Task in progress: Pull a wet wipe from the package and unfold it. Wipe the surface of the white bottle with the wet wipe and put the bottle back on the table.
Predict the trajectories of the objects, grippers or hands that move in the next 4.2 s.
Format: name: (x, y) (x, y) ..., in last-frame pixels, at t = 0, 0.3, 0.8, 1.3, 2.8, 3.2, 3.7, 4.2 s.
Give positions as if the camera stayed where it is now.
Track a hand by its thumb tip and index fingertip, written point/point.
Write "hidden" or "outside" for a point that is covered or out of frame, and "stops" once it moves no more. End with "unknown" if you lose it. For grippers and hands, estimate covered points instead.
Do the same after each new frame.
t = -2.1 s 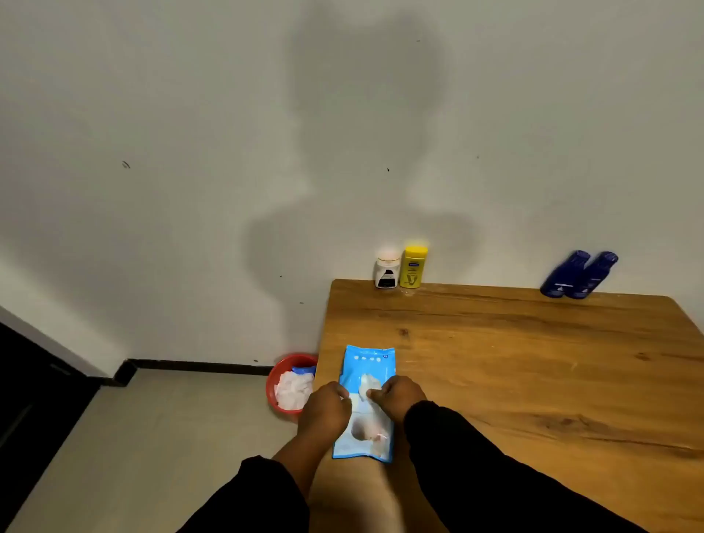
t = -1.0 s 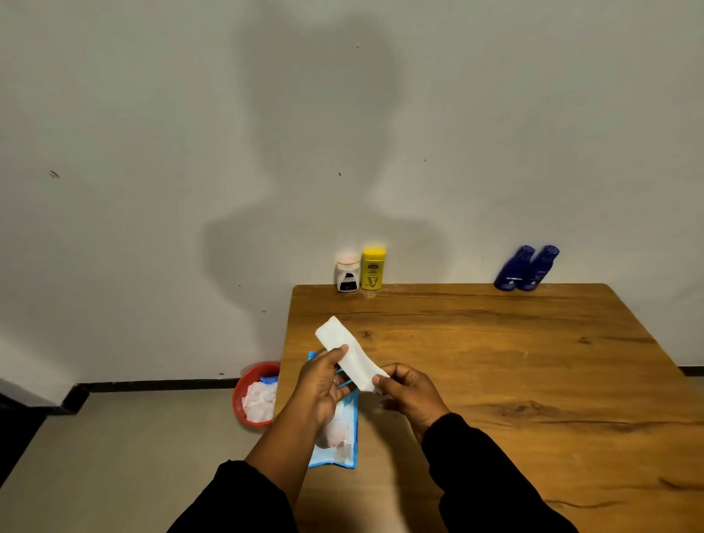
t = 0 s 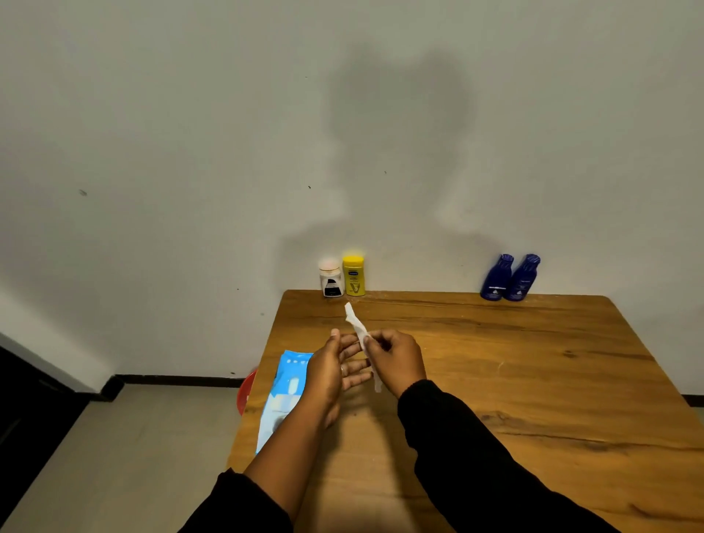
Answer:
white wet wipe: (362, 335) (358, 350) (332, 342) (335, 338) (334, 305) (343, 295) (345, 299) (342, 284)
white bottle with black label: (331, 279) (331, 279) (331, 279) (331, 279) (331, 279) (331, 279) (330, 282) (318, 287)
left hand: (340, 330)/(363, 337) (348, 341)/(349, 339) (322, 332)/(331, 332) (325, 326)/(333, 326) (326, 298)/(321, 290) (322, 277)/(311, 272) (333, 275)/(323, 275) (318, 274)/(316, 277)
right hand: (367, 337)/(360, 342) (362, 338)/(353, 340) (333, 332)/(332, 336) (342, 329)/(336, 331) (341, 293)/(342, 294) (350, 286)/(354, 285) (355, 289)/(355, 289) (352, 271)/(350, 273)

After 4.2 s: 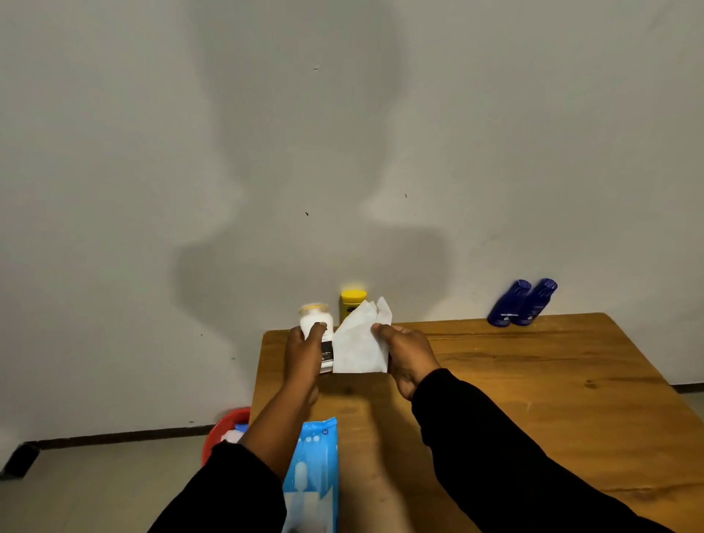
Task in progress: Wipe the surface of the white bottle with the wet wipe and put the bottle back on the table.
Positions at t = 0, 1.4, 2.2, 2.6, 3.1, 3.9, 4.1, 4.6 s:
white wet wipe: (361, 341) (433, 280) (457, 235) (438, 227) (490, 186) (466, 188) (495, 191) (471, 176)
white bottle with black label: (318, 336) (447, 327) (449, 301) (447, 290) (455, 268) (454, 275) (454, 284) (450, 278)
left hand: (322, 325)/(317, 325) (472, 323)/(494, 291) (475, 290)/(448, 264) (467, 270)/(465, 243) (477, 262)/(460, 238) (477, 272)/(467, 242) (495, 273)/(466, 251) (472, 258)/(470, 245)
right hand: (373, 324)/(370, 326) (470, 319)/(437, 282) (513, 231)/(479, 201) (485, 262)/(451, 220) (525, 199)/(491, 192) (513, 214)/(485, 180) (514, 214)/(493, 208) (511, 215)/(484, 182)

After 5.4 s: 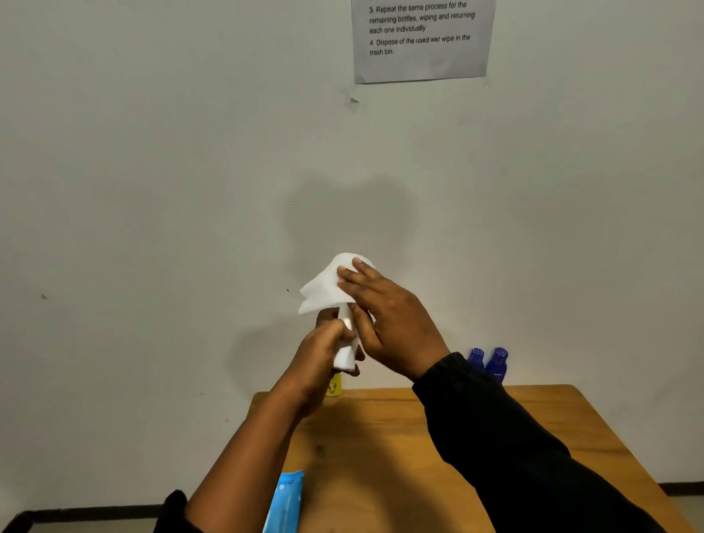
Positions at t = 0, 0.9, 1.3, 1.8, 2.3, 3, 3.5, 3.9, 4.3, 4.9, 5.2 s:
white wet wipe: (332, 285) (344, 289) (348, 293) (343, 309) (380, 297) (373, 276) (327, 290) (370, 286) (319, 305) (353, 292) (355, 283)
white bottle with black label: (345, 332) (349, 322) (358, 327) (355, 335) (338, 319) (341, 321) (335, 333) (334, 325) (331, 333) (350, 335) (337, 324)
left hand: (350, 330)/(358, 314) (368, 333)/(338, 305) (355, 342)/(343, 302) (349, 352)/(346, 316) (353, 333)/(332, 304) (363, 328)/(328, 296) (349, 331)/(340, 315) (344, 337)/(332, 311) (336, 338)/(333, 328) (357, 338)/(349, 310) (338, 323)/(333, 304)
right hand: (354, 302)/(339, 281) (368, 289)/(355, 273) (376, 280)/(357, 284) (362, 307)/(354, 323) (395, 303)/(380, 297) (375, 298)/(355, 304) (349, 322)/(336, 293) (394, 273)/(376, 274) (345, 315)/(331, 289) (371, 283)/(354, 289) (369, 290)/(353, 297)

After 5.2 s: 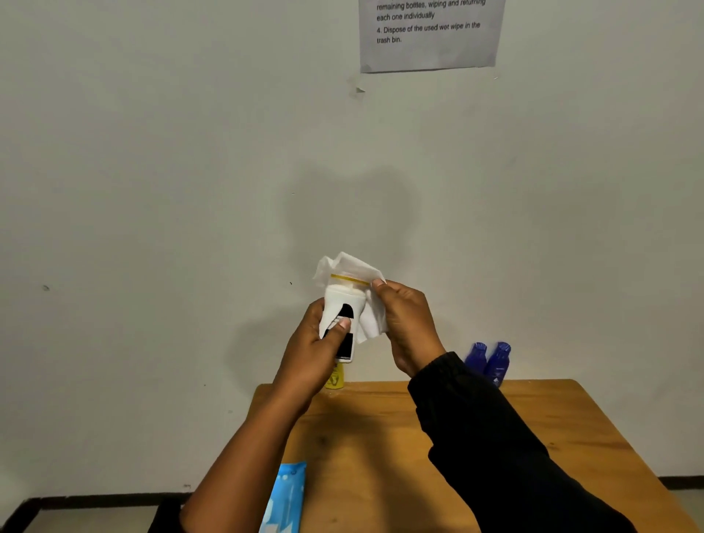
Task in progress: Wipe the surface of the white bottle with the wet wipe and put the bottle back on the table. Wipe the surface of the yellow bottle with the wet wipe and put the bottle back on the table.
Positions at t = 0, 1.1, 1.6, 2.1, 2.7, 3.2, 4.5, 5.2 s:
white wet wipe: (361, 275) (299, 396) (297, 393) (295, 391) (334, 387) (344, 396) (427, 307) (429, 316)
white bottle with black label: (343, 316) (288, 357) (297, 366) stops
yellow lotion bottle: (336, 376) (336, 376) (336, 376) (336, 376) (340, 367) (347, 376) (399, 302) (398, 291)
left hand: (343, 316)/(338, 296) (289, 360)/(283, 351) (291, 370)/(291, 368) (294, 370)/(288, 367) (319, 356)/(324, 347) (334, 359)/(335, 351) (405, 303)/(418, 306) (400, 290)/(404, 290)
right hand: (374, 283)/(358, 289) (299, 370)/(300, 381) (297, 354)/(295, 376) (299, 353)/(296, 377) (339, 360)/(349, 352) (345, 373)/(346, 360) (433, 293)/(421, 265) (424, 300)/(420, 302)

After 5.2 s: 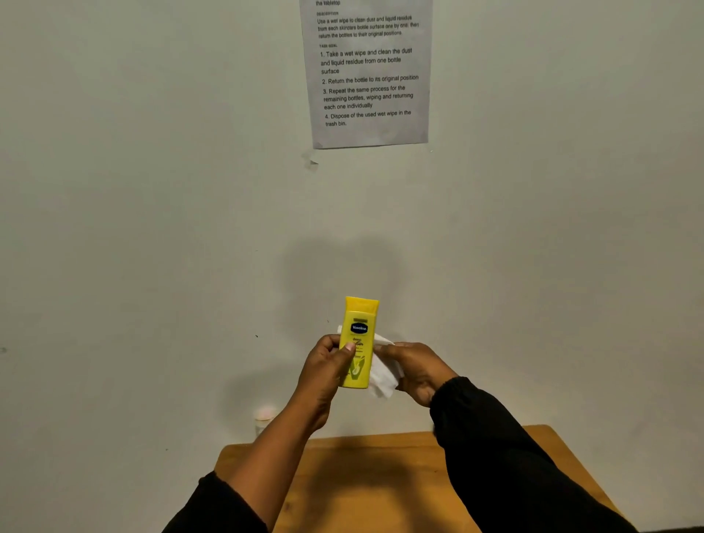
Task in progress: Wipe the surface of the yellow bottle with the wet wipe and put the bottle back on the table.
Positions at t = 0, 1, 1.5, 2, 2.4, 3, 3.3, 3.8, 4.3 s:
white wet wipe: (382, 366) (324, 335) (333, 344) (375, 345) (352, 302) (309, 306) (314, 308) (313, 305) (308, 338)
yellow lotion bottle: (357, 342) (345, 378) (341, 372) (343, 369) (342, 363) (331, 354) (326, 349) (329, 355) (325, 362)
left hand: (351, 342)/(356, 342) (347, 363)/(346, 345) (345, 364)/(347, 344) (334, 369)/(335, 350) (340, 362)/(332, 344) (326, 335)/(328, 324) (339, 340)/(327, 324) (331, 345)/(325, 329) (335, 355)/(337, 341)
right hand: (376, 350)/(374, 353) (345, 359)/(337, 326) (349, 342)/(355, 351) (383, 338)/(383, 340) (363, 322)/(347, 332) (328, 331)/(319, 307) (332, 334)/(324, 308) (338, 322)/(328, 298) (330, 330)/(320, 331)

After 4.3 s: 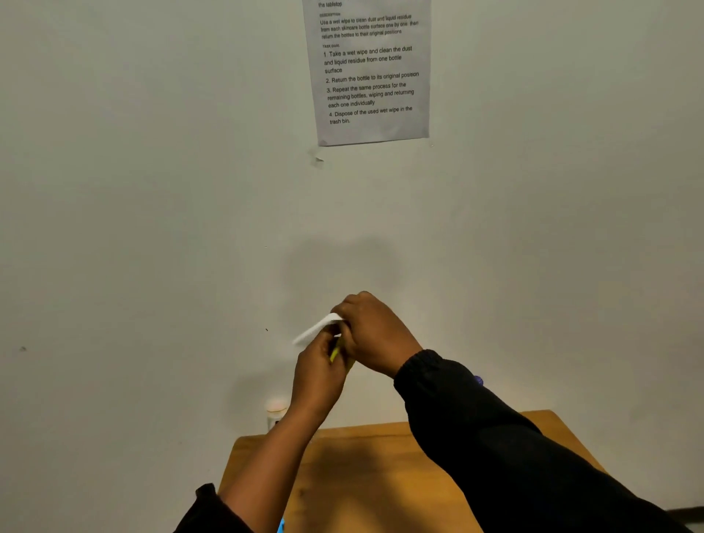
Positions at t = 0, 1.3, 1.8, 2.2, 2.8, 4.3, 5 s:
white wet wipe: (320, 327) (354, 311) (360, 301) (347, 283) (343, 300) (352, 284) (342, 308)
yellow lotion bottle: (337, 351) (337, 338) (335, 330) (332, 333) (339, 343) (333, 325) (318, 334)
left hand: (346, 343)/(347, 329) (335, 330)/(334, 318) (336, 330)/(334, 312) (334, 331)/(334, 315) (331, 341)/(334, 327) (341, 323)/(323, 313) (305, 319)/(317, 341)
right hand: (342, 318)/(331, 321) (356, 305)/(351, 301) (369, 291)/(359, 295) (347, 294)/(345, 305) (357, 305)/(351, 301) (350, 291)/(339, 293) (349, 296)/(333, 298)

